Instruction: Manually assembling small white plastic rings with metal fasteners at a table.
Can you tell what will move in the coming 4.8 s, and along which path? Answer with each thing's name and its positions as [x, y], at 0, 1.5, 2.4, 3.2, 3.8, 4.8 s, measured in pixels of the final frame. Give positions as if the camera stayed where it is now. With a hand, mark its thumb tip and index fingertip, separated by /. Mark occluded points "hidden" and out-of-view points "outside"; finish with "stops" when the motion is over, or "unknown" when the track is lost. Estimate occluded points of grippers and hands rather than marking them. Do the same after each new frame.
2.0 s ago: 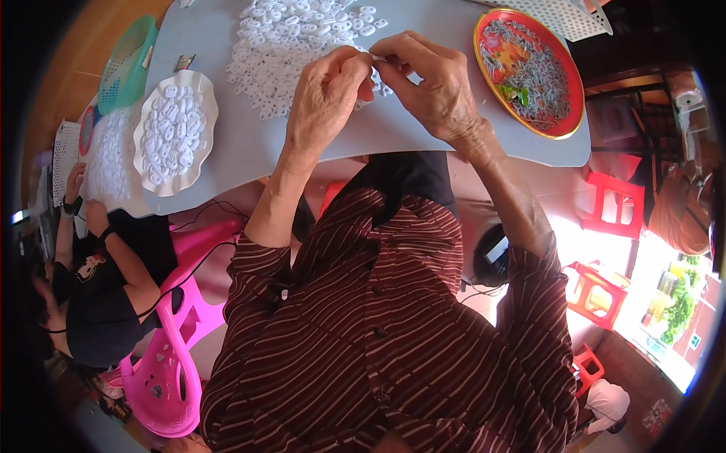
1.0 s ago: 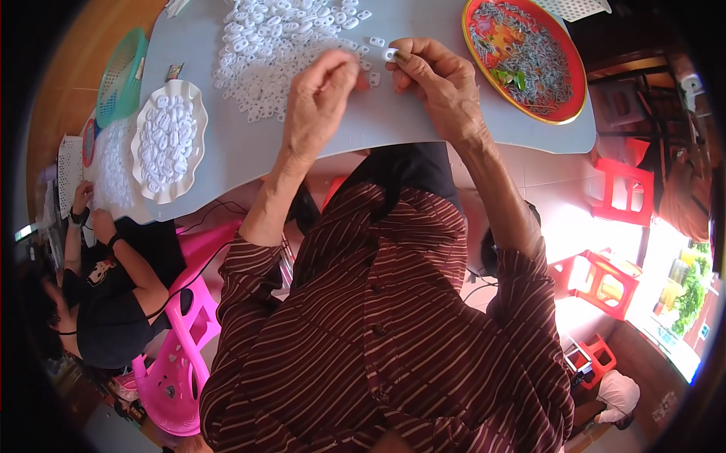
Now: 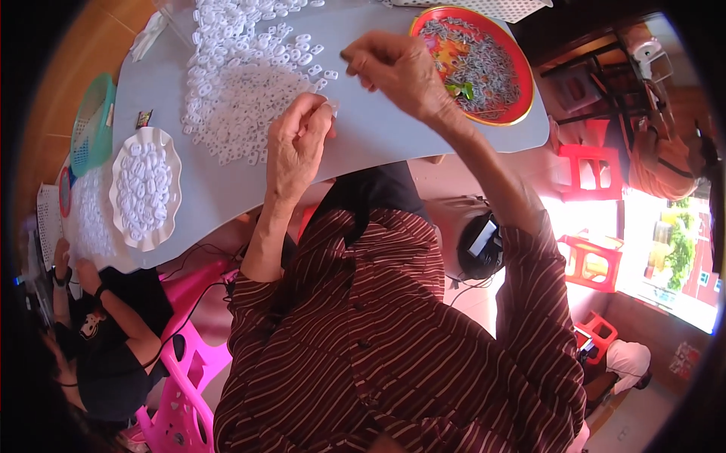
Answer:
white plastic oval base piece: [332, 110] [329, 111] [333, 112] [344, 111] [347, 114] [339, 107]
bunch of small metal pins: hidden hidden [444, 49] [354, 51] [351, 65] [351, 65]
left hand: [327, 107]/[328, 112] [325, 114]/[325, 109] [326, 115]/[326, 108] [341, 116]/[335, 115] [344, 118]/[339, 117] [336, 110]/[334, 113]
right hand: [354, 55]/[352, 59] [447, 61]/[451, 26] [442, 56]/[437, 39] [362, 57]/[357, 46] [334, 43]/[331, 36] [328, 39]/[329, 32]

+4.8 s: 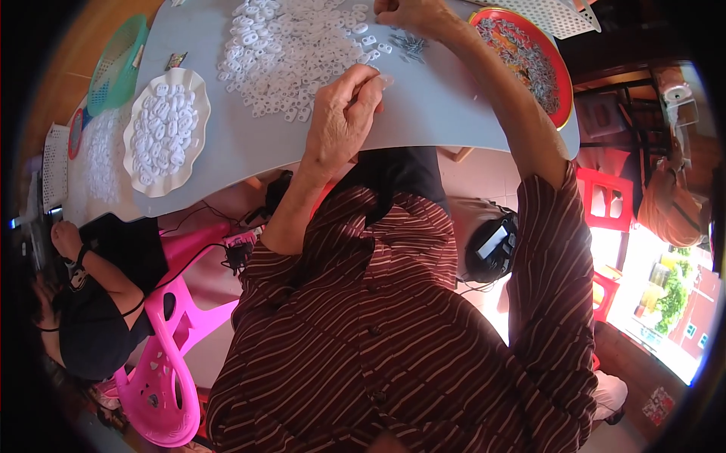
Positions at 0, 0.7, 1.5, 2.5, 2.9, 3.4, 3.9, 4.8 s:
white plastic oval base piece: [386, 82] [384, 64] [392, 89] stops
left hand: [383, 84]/[379, 87] [381, 73]/[376, 73] [390, 90]/[388, 94] [385, 88]/[386, 92] [390, 90]/[390, 97] [394, 92]/[389, 99] [396, 92]/[391, 99] [387, 90]/[386, 91]
right hand: [379, 17]/[380, 10] [398, 66]/[392, 50] [419, 28]/[416, 22] [409, 77]/[399, 69] [406, 82]/[404, 69] [404, 86]/[402, 73] [398, 83]/[397, 88] [401, 82]/[399, 85]

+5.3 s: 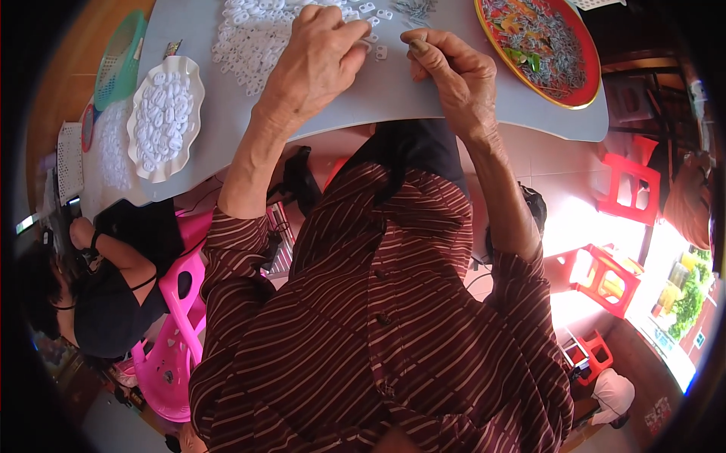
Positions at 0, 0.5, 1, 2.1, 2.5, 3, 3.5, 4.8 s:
white plastic oval base piece: [400, 56] [405, 57] [412, 46] hidden hidden hidden hidden [395, 69]
white plastic oval cover piece: hidden hidden [389, 43] [392, 39] [393, 49] [398, 46] [399, 52] [397, 61]
left hand: [359, 41]/[368, 27] [358, 49]/[357, 37] [380, 46]/[388, 45] [390, 33]/[390, 47] [392, 41]/[380, 59] [391, 44]/[387, 59] [388, 46]/[383, 61] [382, 53]/[381, 58]
right hand: [414, 46]/[405, 40] [407, 57]/[398, 45] [417, 47]/[405, 36] [400, 60]/[402, 31] [398, 66]/[397, 38] [403, 60]/[402, 38] [400, 66]/[400, 41] [384, 78]/[392, 57]

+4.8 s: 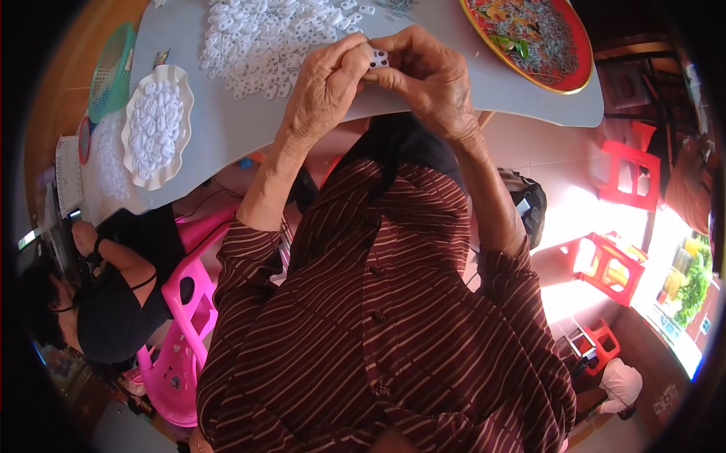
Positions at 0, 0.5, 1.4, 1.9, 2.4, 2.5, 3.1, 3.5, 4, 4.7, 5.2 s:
white plastic oval base piece: [379, 63] [376, 62] [380, 61] [380, 48] hidden hidden hidden hidden hidden hidden hidden
white plastic oval base piece: hidden hidden hidden hidden hidden hidden hidden [357, 52] [363, 50] [376, 68] [378, 67]
left hand: [365, 48]/[365, 54] [364, 48]/[362, 57] [365, 51]/[361, 62] [368, 51]/[369, 59] [349, 48]/[364, 53] [347, 51]/[360, 58] [326, 37]/[354, 51] [344, 40]/[361, 56] [359, 53]/[368, 58] [372, 70]/[368, 77] [377, 70]/[371, 82]
right hand: [368, 74]/[375, 52] [366, 74]/[375, 53] [371, 71]/[382, 58] [385, 47]/[382, 39] outside outside [356, 9]/[352, 5] [367, 43]/[359, 36] [375, 48]/[374, 47] outside outside

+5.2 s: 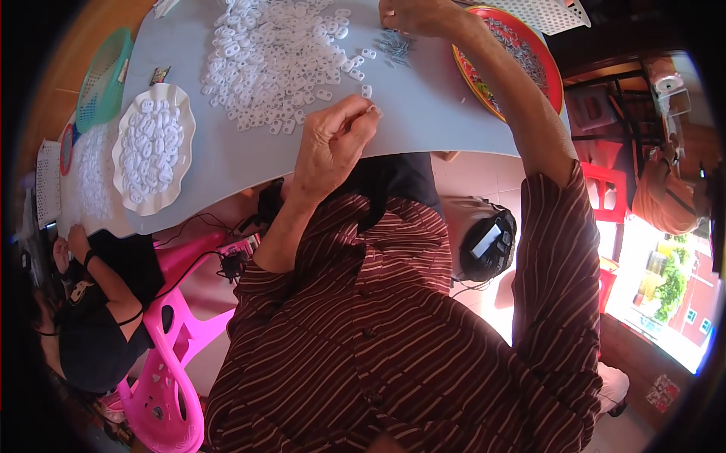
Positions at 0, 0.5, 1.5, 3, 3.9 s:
left hand: [375, 113]/[369, 124] [375, 114]/[374, 120] [372, 103]/[373, 110] [378, 106]/[374, 112] [382, 114]/[374, 119]
right hand: [393, 16]/[395, 12] [384, 14]/[389, 13] [391, 93]/[385, 76] [392, 98]/[392, 74] [386, 100]/[386, 100]

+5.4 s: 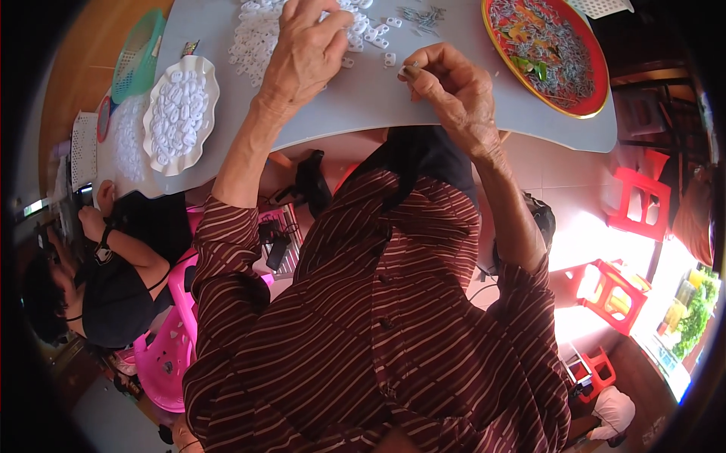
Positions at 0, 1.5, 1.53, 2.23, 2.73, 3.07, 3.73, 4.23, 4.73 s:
white plastic oval base piece: [404, 72] hidden hidden [404, 71] [405, 72] [410, 73] [416, 60] hidden hidden
white plastic oval cover piece: hidden [403, 55] [405, 58] [405, 62] [407, 64] [411, 68] [417, 57] hidden hidden
left hand: [339, 33]/[353, 20] [397, 51]/[389, 65] [398, 52]/[389, 64] [391, 54]/[391, 58] [394, 56]/[392, 57] [397, 57]/[392, 65] [404, 53]/[400, 63] [400, 59]/[403, 66] [372, 45]/[377, 43]
right hand: [414, 76]/[411, 71] [409, 72]/[411, 41] [409, 73]/[410, 42] [399, 80]/[403, 55] [397, 82]/[406, 59] [401, 80]/[415, 65] [415, 67]/[414, 58] outside outside

